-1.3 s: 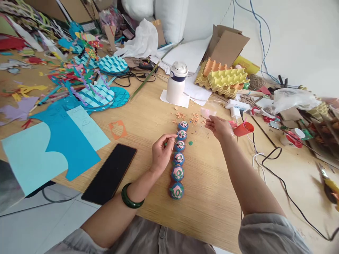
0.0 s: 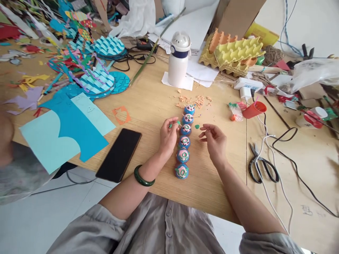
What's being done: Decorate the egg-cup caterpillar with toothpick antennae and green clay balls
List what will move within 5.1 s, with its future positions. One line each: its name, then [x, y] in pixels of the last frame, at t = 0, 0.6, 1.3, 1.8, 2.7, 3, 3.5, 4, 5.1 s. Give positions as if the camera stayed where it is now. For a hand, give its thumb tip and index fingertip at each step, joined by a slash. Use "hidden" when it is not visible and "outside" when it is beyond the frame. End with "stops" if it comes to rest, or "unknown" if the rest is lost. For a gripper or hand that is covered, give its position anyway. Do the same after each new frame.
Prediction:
small green clay piece: [171, 126] [183, 126] hidden hidden hidden hidden hidden [197, 131] [193, 141]
left hand: [177, 122]/[177, 119] [189, 124]/[191, 119] [214, 141]/[220, 126] [211, 138]/[209, 143] [213, 137]/[206, 144] [212, 139]/[206, 145] [213, 141]/[206, 145] [204, 132]/[204, 129] [212, 140]/[209, 143]
right hand: [206, 131]/[204, 125] [214, 136]/[214, 130] [207, 143]/[209, 141] [208, 144]/[211, 139] [207, 143]/[208, 141] [207, 143]/[208, 143] [207, 144]/[207, 143] [219, 141]/[214, 142] [208, 144]/[208, 136]

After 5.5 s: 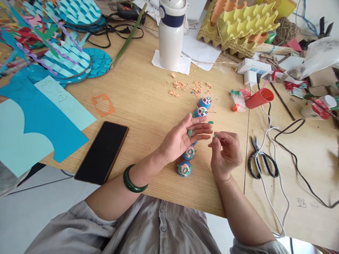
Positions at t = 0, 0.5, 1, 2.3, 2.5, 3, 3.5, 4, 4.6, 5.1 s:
small green clay piece: [216, 136] [201, 140] [207, 135] [209, 136] [210, 138] [207, 134] stops
small green clay piece: [190, 133] [198, 136] hidden [190, 137] [190, 136] [189, 136] hidden hidden hidden [189, 136]
left hand: [193, 110]/[209, 120] [195, 116]/[219, 118] [209, 135]/[220, 128] [211, 137]/[204, 143] [206, 127]/[205, 140] [210, 133]/[207, 138] [209, 131]/[209, 138] [209, 129]/[208, 140] [207, 130]/[203, 147] [210, 134]/[204, 138]
right hand: [214, 138]/[215, 133] [198, 141]/[200, 140] [209, 139]/[208, 135] [208, 141]/[206, 137] [209, 140]/[209, 137] [211, 136]/[209, 129] [211, 136]/[207, 131] [214, 136]/[210, 129] [207, 139]/[207, 134] [211, 135]/[209, 131]

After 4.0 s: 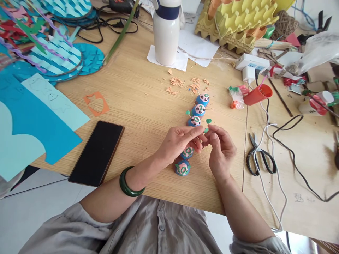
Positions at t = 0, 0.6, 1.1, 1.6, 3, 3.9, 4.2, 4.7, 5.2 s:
left hand: [207, 127]/[206, 138] [204, 128]/[201, 145] [208, 132]/[202, 136] [206, 133]/[204, 133] [205, 130]/[203, 129] [206, 135]/[202, 135] [207, 134]/[204, 136] [206, 136]/[202, 137] [204, 131]/[201, 135]
right hand: [212, 133]/[208, 126] [205, 137]/[205, 132] [209, 133]/[207, 128] [204, 133]/[205, 136] [207, 131]/[204, 136] [208, 130]/[204, 127] [208, 131]/[207, 136] [207, 131]/[204, 131] [211, 129]/[205, 132]

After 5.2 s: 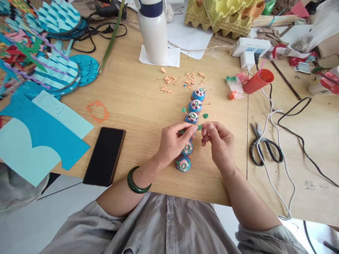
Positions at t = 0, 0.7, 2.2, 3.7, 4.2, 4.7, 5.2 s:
small green clay piece: [199, 127] [198, 127] [199, 126] [198, 130] [214, 113] [210, 103] [208, 104]
left hand: [200, 127]/[198, 131] [197, 126]/[196, 129] [199, 127]/[197, 130] [199, 127]/[198, 129] [190, 117]/[196, 127] stops
right hand: [207, 124]/[201, 127] [200, 126]/[198, 130] [202, 126]/[202, 127] [197, 129]/[196, 133] [217, 112]/[215, 118] [210, 101]/[213, 107] [209, 103]/[213, 108]

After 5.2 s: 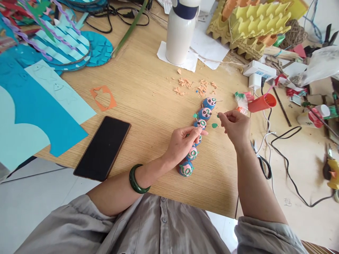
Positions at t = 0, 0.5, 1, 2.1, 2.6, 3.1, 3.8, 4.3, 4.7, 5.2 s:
small green clay piece: hidden hidden [201, 130] [216, 135] [212, 136] [209, 137] [203, 132] hidden hidden hidden
left hand: [205, 126]/[209, 136] [203, 124]/[207, 134] [201, 123]/[212, 117] [207, 123]/[215, 124] [216, 139]/[215, 130] [212, 134]/[208, 134] [204, 131]/[206, 129] [207, 132]/[208, 131] [212, 139]/[216, 137] [212, 140]/[216, 137]
right hand: [219, 114]/[222, 120] [228, 106]/[223, 116] [209, 137]/[208, 128] [218, 139]/[217, 135] [213, 140]/[214, 137] [210, 141]/[210, 141] [219, 135]/[210, 133] [215, 136]/[212, 131] [213, 141]/[213, 128] [215, 141]/[215, 126]

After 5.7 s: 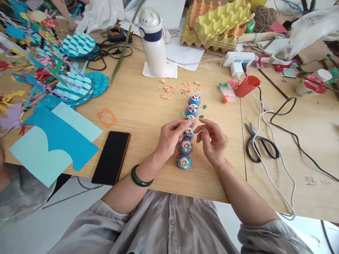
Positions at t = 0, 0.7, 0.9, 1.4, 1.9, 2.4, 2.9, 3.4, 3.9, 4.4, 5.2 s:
small green clay piece: hidden hidden hidden [185, 118] [180, 115] [172, 132] [172, 155] [175, 163] [179, 162] [178, 165] [177, 164]
left hand: [193, 119]/[192, 126] [193, 123]/[192, 123] [187, 116]/[189, 121] [185, 115]/[186, 121] [177, 114]/[181, 117] [172, 136]/[173, 131] [171, 159]/[174, 154] [172, 166]/[179, 158] [175, 167]/[183, 158] [175, 164]/[177, 166] [172, 164]/[181, 164]
right hand: [203, 128]/[199, 120] [201, 131]/[196, 122] [201, 132]/[196, 122] [208, 129]/[206, 118] [209, 131]/[208, 120] [212, 127]/[211, 124] [197, 161]/[197, 153] [191, 164]/[186, 161] [179, 164]/[180, 166] [175, 168]/[178, 168] [181, 166]/[179, 162]

